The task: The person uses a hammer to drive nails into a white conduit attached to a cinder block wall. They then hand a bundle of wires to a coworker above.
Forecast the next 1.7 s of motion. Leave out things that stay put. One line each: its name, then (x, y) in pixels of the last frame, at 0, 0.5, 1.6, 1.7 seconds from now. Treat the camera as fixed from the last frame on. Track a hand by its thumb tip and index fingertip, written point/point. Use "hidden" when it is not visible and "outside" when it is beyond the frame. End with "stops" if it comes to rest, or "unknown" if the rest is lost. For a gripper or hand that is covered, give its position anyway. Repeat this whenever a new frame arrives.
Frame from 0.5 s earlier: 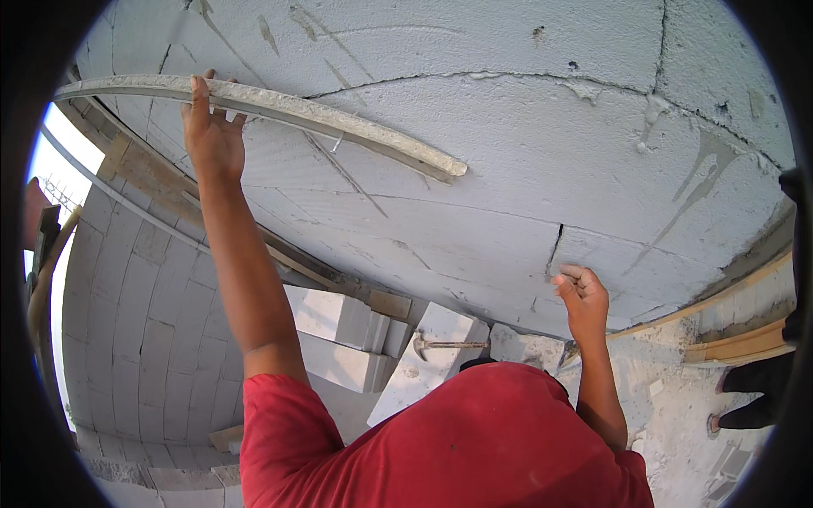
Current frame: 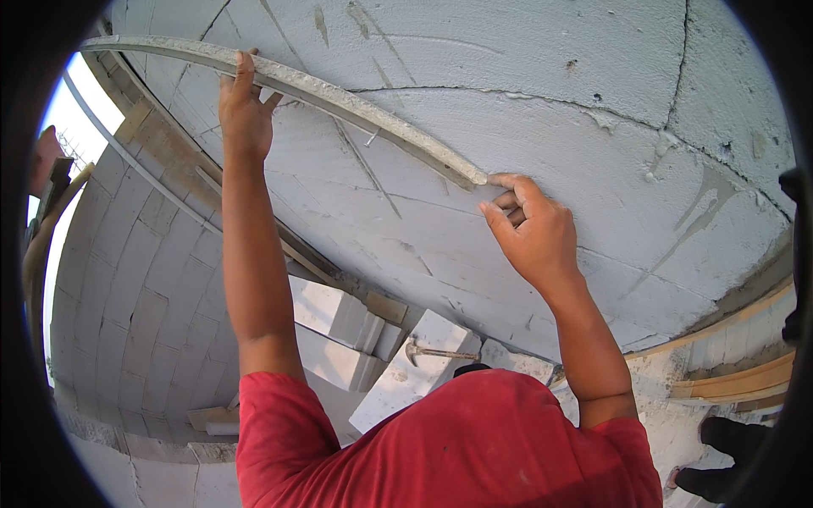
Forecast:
left hand: (239, 58)/(247, 58) (281, 76)/(295, 76) unknown
right hand: (489, 210)/(495, 188) (495, 209)/(494, 181) (547, 199)/(543, 201) (550, 200)/(545, 201)

